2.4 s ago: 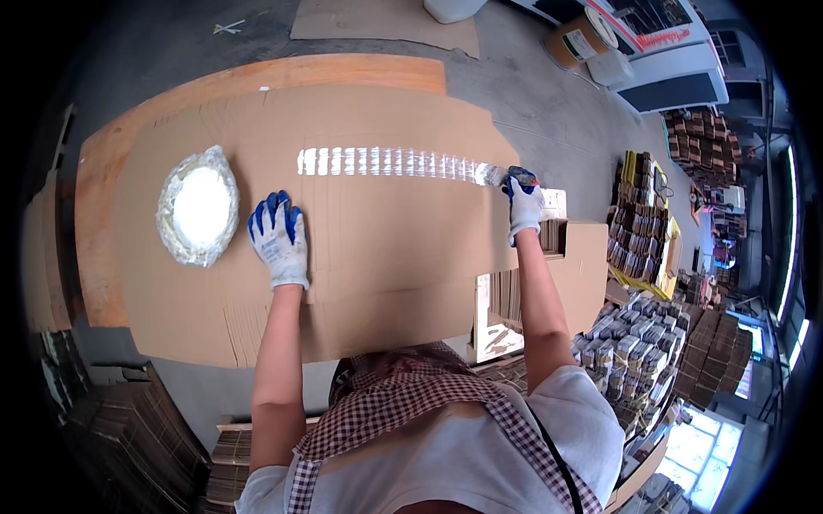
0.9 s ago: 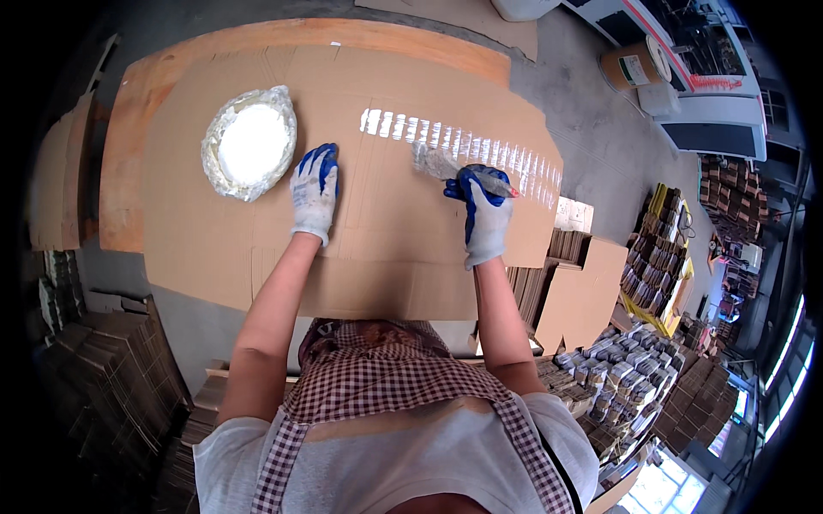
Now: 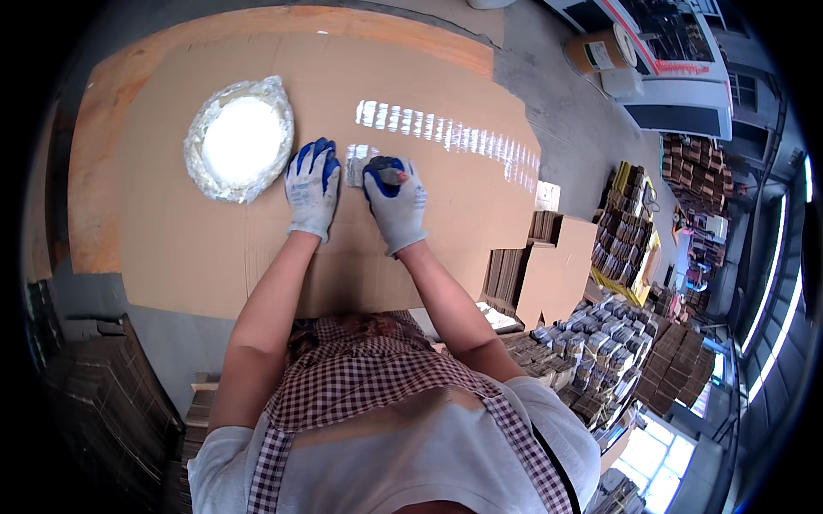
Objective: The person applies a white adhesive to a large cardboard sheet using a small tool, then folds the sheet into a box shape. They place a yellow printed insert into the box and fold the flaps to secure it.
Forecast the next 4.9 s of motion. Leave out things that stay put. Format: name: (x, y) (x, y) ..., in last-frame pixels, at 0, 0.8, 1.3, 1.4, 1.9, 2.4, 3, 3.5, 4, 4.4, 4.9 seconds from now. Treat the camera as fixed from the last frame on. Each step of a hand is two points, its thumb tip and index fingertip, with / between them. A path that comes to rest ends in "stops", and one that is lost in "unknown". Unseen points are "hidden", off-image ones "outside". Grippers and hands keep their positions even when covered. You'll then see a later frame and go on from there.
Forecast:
glue brush with red-tipped handle: (383, 173) (491, 170) (501, 217) (528, 224) (530, 202) (425, 153) (410, 155) (378, 132) (396, 108) (449, 112) (480, 132)
left hand: (336, 166)/(331, 145) (318, 166)/(317, 146) (317, 165)/(316, 148) (317, 165)/(316, 147) (315, 167)/(313, 147) (331, 170)/(326, 148) (335, 168)/(331, 148) (338, 169)/(334, 149) (340, 171)/(334, 150) (335, 170)/(332, 150) (329, 169)/(328, 149)
right hand: (371, 176)/(383, 164) (485, 169)/(492, 167) (496, 228)/(504, 214) (521, 227)/(530, 217) (524, 206)/(531, 194) (419, 177)/(417, 154) (394, 159)/(403, 139) (366, 142)/(381, 121) (383, 118)/(396, 100) (437, 118)/(452, 106) (473, 134)/(488, 129)

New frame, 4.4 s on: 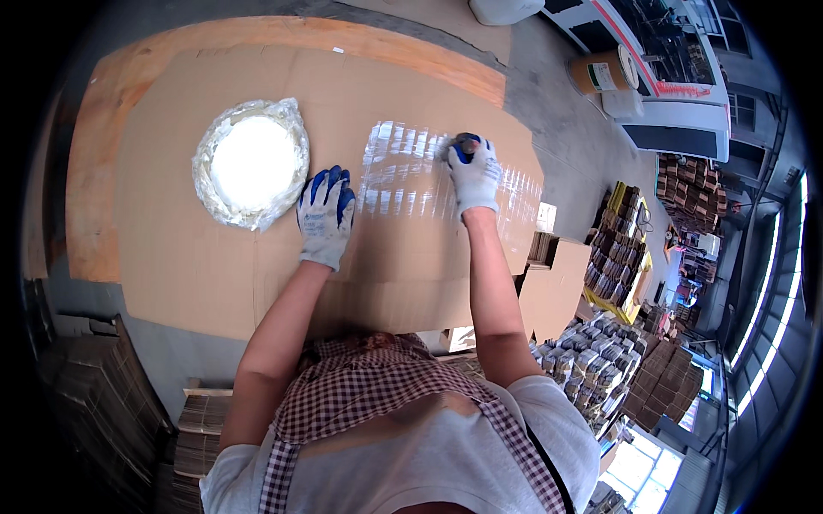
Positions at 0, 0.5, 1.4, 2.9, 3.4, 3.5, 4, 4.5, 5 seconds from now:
glue brush with red-tipped handle: (463, 145) (489, 165) (433, 227) (419, 245) (466, 253) (477, 259) (473, 262) (487, 265) (516, 258)
left hand: (347, 196)/(345, 175) (341, 195)/(341, 175) (337, 194)/(338, 174) (342, 193)/(344, 173) (335, 191)/(338, 171) (333, 191)/(335, 172) (332, 190)/(336, 171) (464, 305)/(471, 286) (463, 297)/(472, 276)
right hand: (451, 150)/(466, 138) (483, 167)/(498, 162) (423, 238)/(434, 216) (411, 252)/(425, 234) (459, 270)/(465, 251) (468, 270)/(473, 252) (469, 279)/(473, 263) (484, 284)/(484, 268) (512, 274)/(515, 258)

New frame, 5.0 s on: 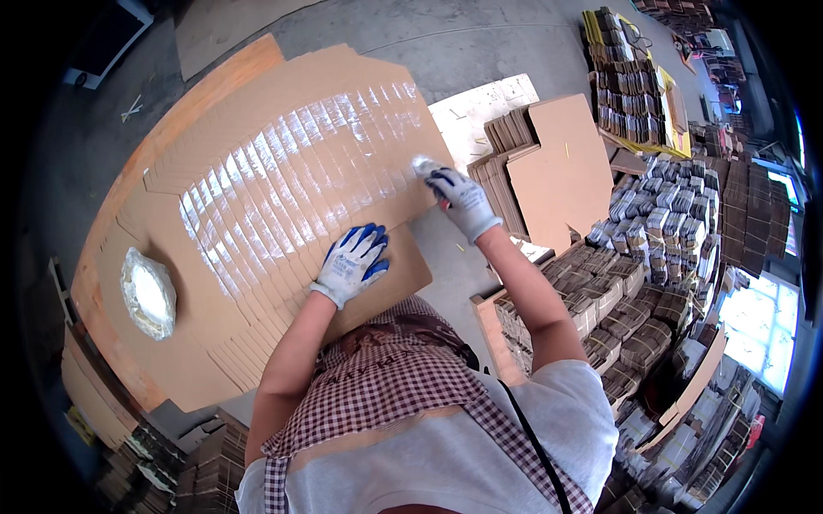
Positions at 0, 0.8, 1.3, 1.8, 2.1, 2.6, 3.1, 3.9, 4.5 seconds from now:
glue brush with red-tipped handle: (432, 179) (303, 192) (212, 251) (217, 271) (222, 283) (233, 297) (210, 259) (190, 215) (179, 197)
left hand: (386, 265)/(385, 236) (221, 293)/(213, 261) (197, 277)/(196, 255) (200, 274)/(196, 253) stops
right hand: (442, 198)/(429, 180) (304, 203)/(311, 180) (216, 270)/(207, 246) (222, 286)/(213, 262) (226, 295)/(216, 274) (240, 309)/(227, 288) (215, 274)/(203, 251) (194, 232)/(186, 207) (181, 213)/(178, 193)

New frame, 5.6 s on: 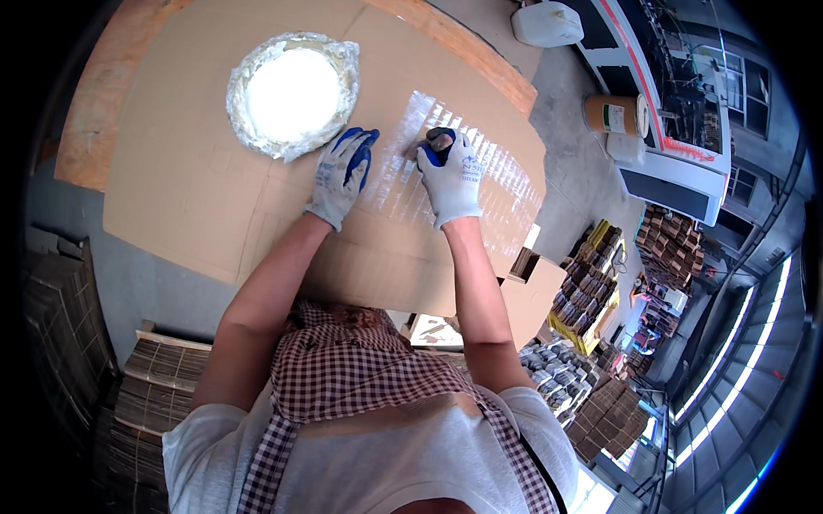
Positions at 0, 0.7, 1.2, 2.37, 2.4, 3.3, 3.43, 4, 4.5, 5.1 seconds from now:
glue brush with red-tipped handle: (437, 143) (406, 195) (388, 208) (397, 206) (397, 207) (452, 159) (449, 156) (462, 124) (450, 100) (497, 133)
right hand: (418, 150)/(432, 139) (394, 206)/(413, 187) (377, 220)/(391, 195) (383, 218)/(397, 194) (383, 218)/(398, 195) (438, 161)/(456, 146) (434, 159)/(452, 144) (446, 125)/(464, 122) (441, 96)/(461, 102) (488, 122)/(503, 132)

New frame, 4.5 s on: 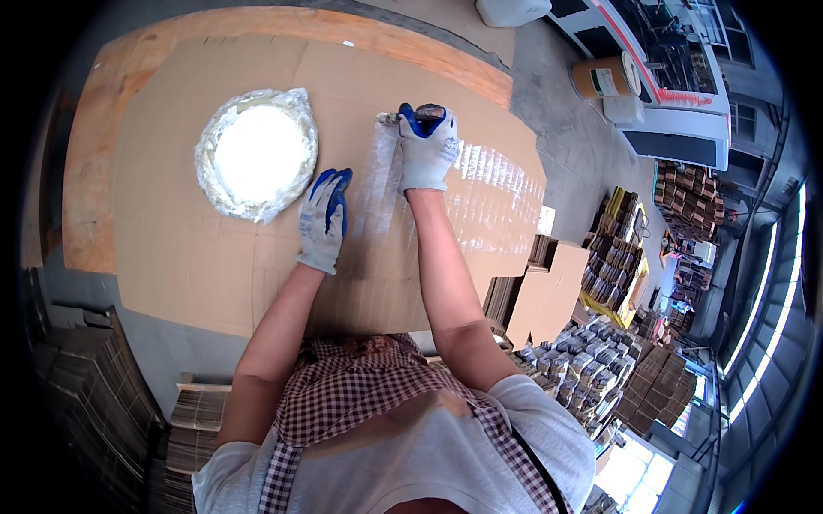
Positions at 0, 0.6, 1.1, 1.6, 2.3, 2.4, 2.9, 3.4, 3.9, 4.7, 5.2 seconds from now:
glue brush with red-tipped handle: (414, 117) (473, 137) (436, 130) (433, 159) (488, 144) (473, 136) (473, 171) (435, 192) (410, 198) (449, 173) (466, 186)
right hand: (404, 114)/(426, 116) (461, 128)/(479, 133) (423, 129)/(444, 129) (420, 164)/(446, 152) (481, 137)/(499, 143) (468, 130)/(485, 134) (455, 175)/(472, 172) (421, 203)/(435, 180) (410, 227)/(404, 205) (440, 184)/(447, 164) (463, 197)/(469, 180)

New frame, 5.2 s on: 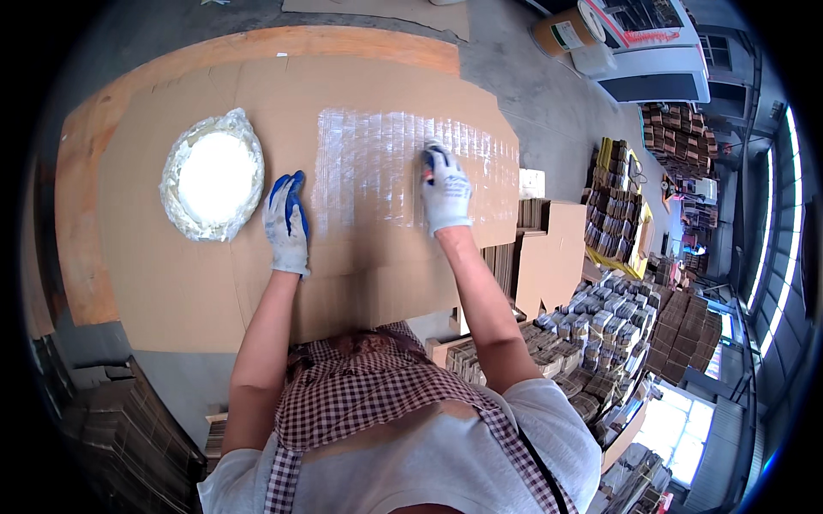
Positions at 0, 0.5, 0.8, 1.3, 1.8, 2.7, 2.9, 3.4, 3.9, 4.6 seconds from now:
glue brush with red-tipped handle: (428, 161) (447, 158) (409, 130) (396, 113) (461, 121) (440, 163) (410, 199) (399, 206) (373, 232) (390, 240)
right hand: (427, 172)/(430, 154) (442, 162)/(451, 152) (400, 134)/(418, 122) (386, 116)/(402, 110) (452, 120)/(470, 117) (428, 170)/(440, 160) (406, 203)/(417, 191) (388, 216)/(393, 199) (366, 243)/(373, 221) (382, 246)/(396, 228)

